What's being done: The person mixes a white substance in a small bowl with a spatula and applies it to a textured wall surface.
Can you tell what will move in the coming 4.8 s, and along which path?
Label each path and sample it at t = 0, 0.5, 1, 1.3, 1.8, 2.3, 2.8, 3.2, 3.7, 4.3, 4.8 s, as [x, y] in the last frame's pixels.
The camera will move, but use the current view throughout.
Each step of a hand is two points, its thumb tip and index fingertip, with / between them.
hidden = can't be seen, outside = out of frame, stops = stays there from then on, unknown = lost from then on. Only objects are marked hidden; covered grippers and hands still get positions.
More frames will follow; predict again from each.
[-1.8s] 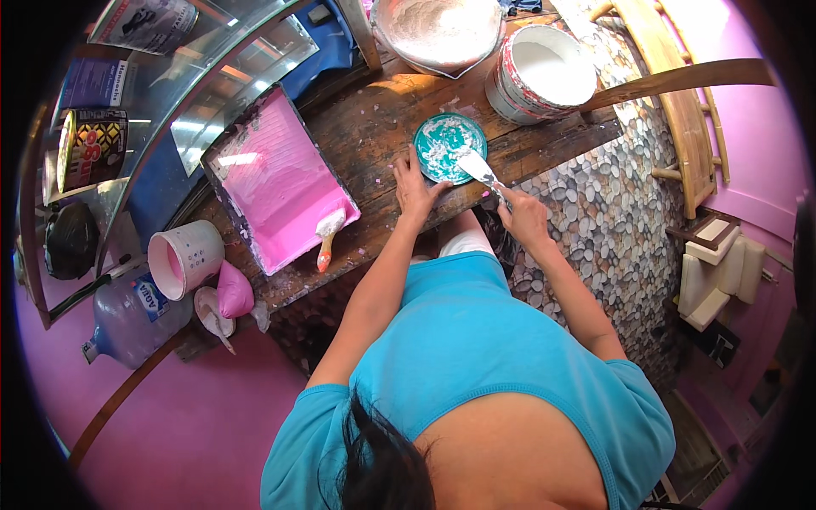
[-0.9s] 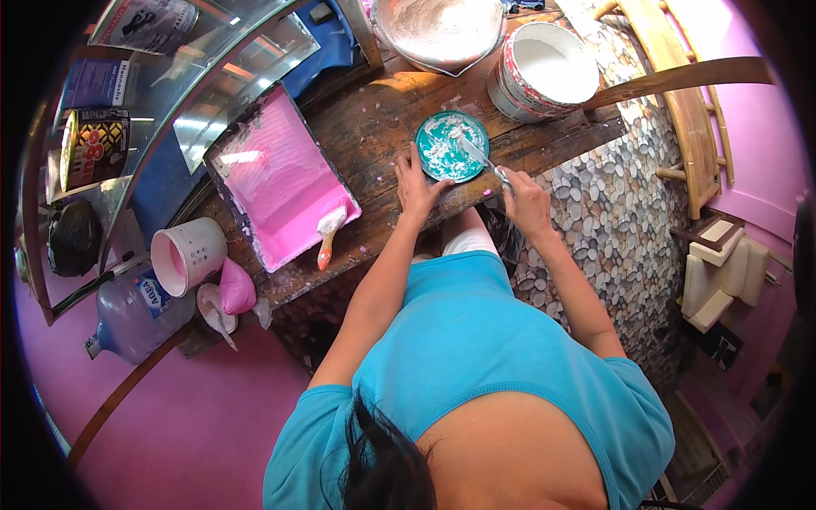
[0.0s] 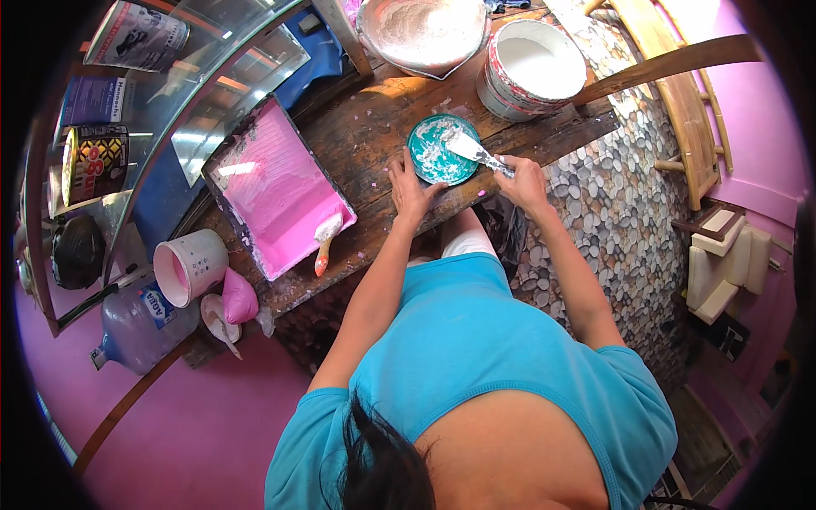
metal putty knife: [479, 154] [491, 146] [501, 149] [490, 139] [509, 167] [511, 176] [510, 173] [503, 180] [502, 185] [482, 179] [465, 174]
left hand: [445, 187]/[406, 148] [442, 188]/[407, 144] [430, 187]/[414, 136] [428, 187]/[416, 132] [440, 194]/[407, 148] stops
right hand: [497, 172]/[499, 158] [515, 159]/[513, 145] [527, 161]/[524, 148] [515, 149]/[509, 135] [532, 184]/[528, 167] [532, 194]/[529, 178] [531, 194]/[529, 176] [526, 200]/[525, 182] [523, 202]/[523, 185] [501, 197]/[500, 182] [479, 193]/[481, 179]

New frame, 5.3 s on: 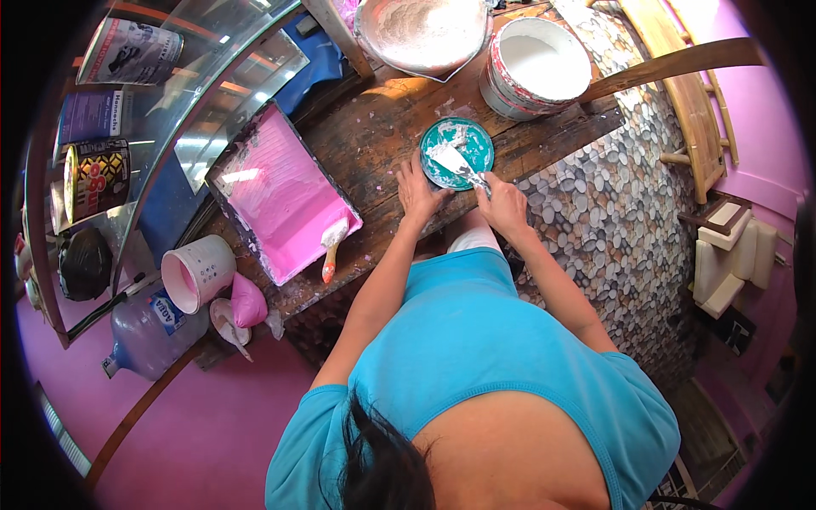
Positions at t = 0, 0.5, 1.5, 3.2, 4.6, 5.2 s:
metal putty knife: [464, 170] [478, 167] [479, 172] [479, 167] [481, 174] [465, 190]
left hand: [448, 193]/[417, 149] [449, 194]/[416, 151] [449, 194]/[416, 151] [449, 194]/[417, 150] [449, 194]/[415, 149] [460, 205]/[471, 219]
right hand: [479, 188]/[484, 176] [493, 191]/[491, 172] [493, 197]/[491, 179] [495, 182]/[498, 176] [498, 185]/[498, 184] [480, 198]/[478, 195]

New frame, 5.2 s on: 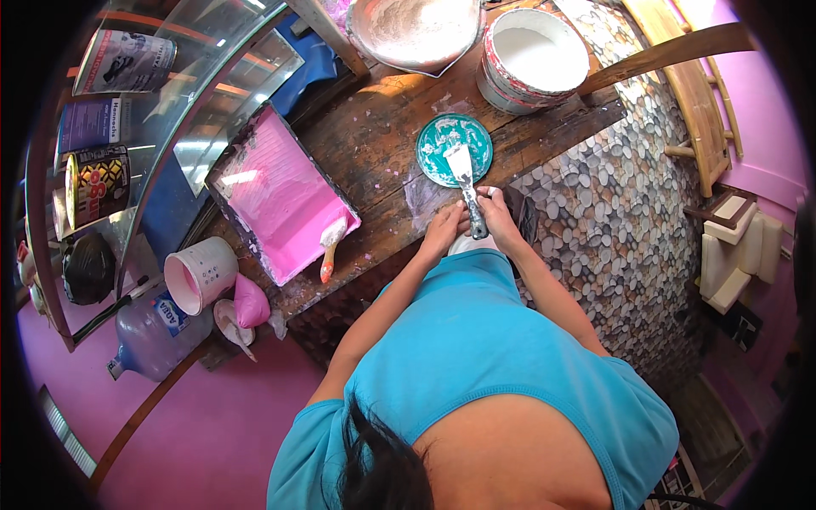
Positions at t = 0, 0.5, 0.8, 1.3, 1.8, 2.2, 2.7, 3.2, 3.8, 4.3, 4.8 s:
metal putty knife: [467, 186] [456, 184] [452, 185] [450, 185] [448, 185] [446, 183] [441, 186] [438, 183] [433, 186] [428, 182] [437, 191]
left hand: [461, 201]/[472, 216] [461, 203]/[461, 207] [455, 203]/[455, 210] [454, 204]/[451, 211] [450, 202]/[448, 209] [449, 200]/[447, 206] [446, 198]/[442, 204] [443, 201]/[434, 208] [434, 204]/[417, 198] [420, 197]/[434, 211] [428, 205]/[442, 220]
right hand: [481, 194]/[479, 191] [464, 174]/[451, 160] [462, 163]/[449, 150] [463, 165]/[457, 147] [468, 166]/[465, 150] [459, 191]/[452, 168] [459, 179]/[451, 161] [445, 180]/[441, 158] unknown

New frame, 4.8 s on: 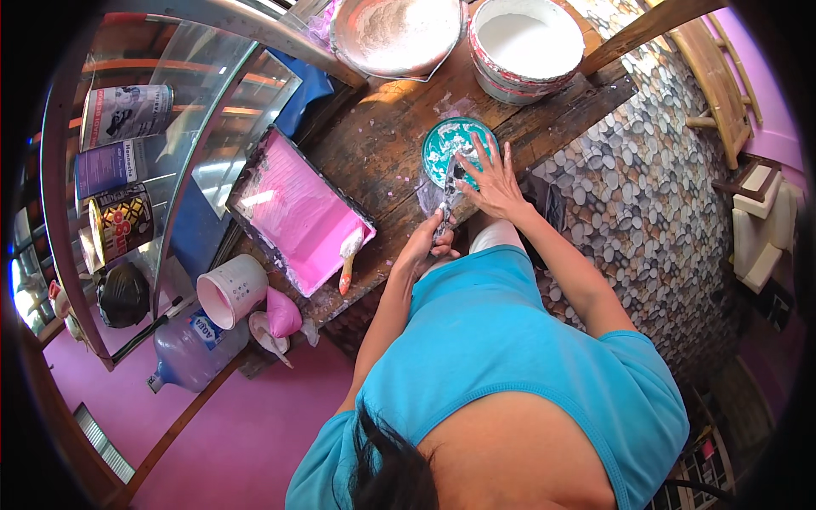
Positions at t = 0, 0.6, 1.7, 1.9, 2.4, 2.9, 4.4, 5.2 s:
right hand: [458, 185]/[457, 155] [454, 206]/[448, 174] [452, 175]/[461, 137] [446, 181]/[459, 139] [453, 167]/[468, 137] [459, 193]/[464, 164] [485, 151]/[484, 143] [477, 153]/[464, 151]

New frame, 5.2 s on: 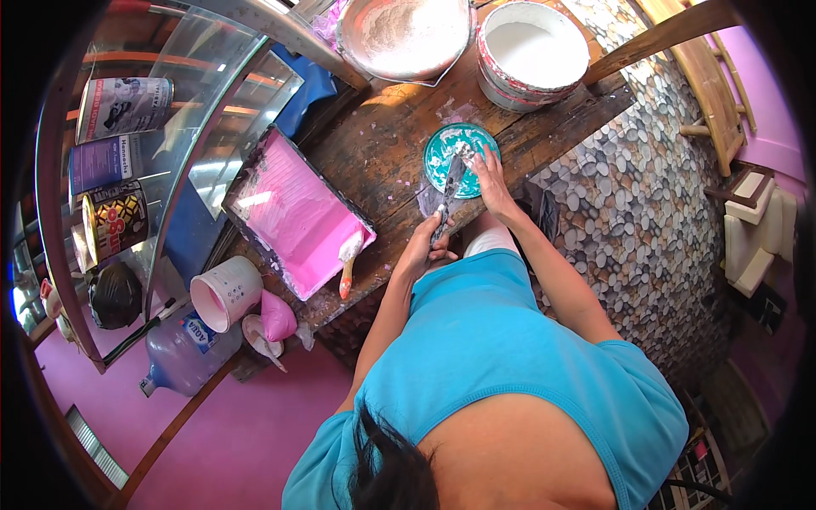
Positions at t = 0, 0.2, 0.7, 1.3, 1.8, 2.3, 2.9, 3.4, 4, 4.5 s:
metal putty knife: [449, 193] [449, 194] [447, 191] [442, 190] [443, 189] [443, 190] [445, 189] [442, 193] [480, 178] [473, 138]
left hand: [436, 213]/[454, 224] [437, 214]/[453, 226] [436, 212]/[450, 224] [432, 207]/[448, 218] [435, 205]/[453, 215] [434, 208]/[451, 217] [437, 206]/[454, 217] [435, 208]/[454, 218] [475, 201]/[490, 218] [456, 202]/[421, 178]
right hand: [478, 159]/[464, 156] [464, 175]/[468, 163] [474, 175]/[465, 160] [483, 155]/[477, 141] [507, 59]/[516, 67] [521, 60]/[524, 60] [482, 101]/[483, 102] [469, 143]/[469, 135] [481, 179]/[476, 176] [491, 148]/[477, 138]

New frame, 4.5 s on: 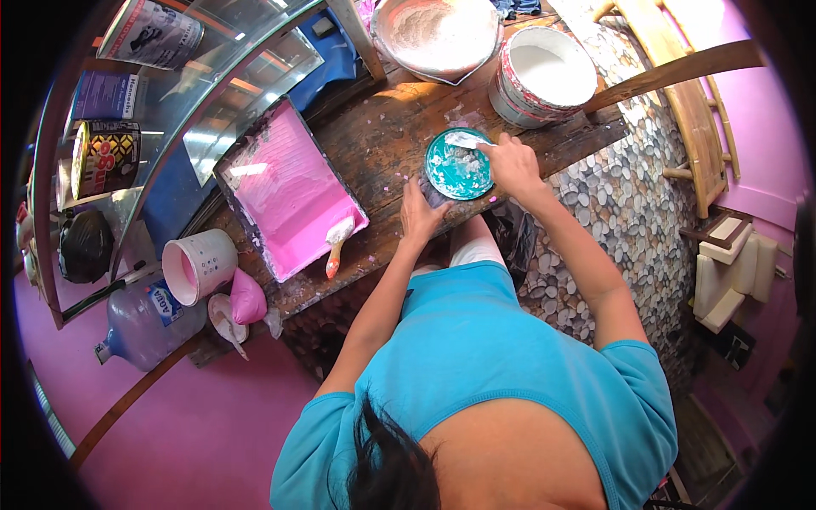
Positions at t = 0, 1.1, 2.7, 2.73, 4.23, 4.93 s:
metal putty knife: [477, 144] [495, 170] [492, 178] [492, 176] [492, 184] [488, 176]
left hand: [449, 204]/[418, 176] [460, 204]/[425, 162] stops
right hand: [492, 155]/[480, 145] [510, 192]/[497, 173] [504, 197]/[496, 186] [504, 195]/[496, 184] [503, 201]/[493, 187] [499, 193]/[488, 178]

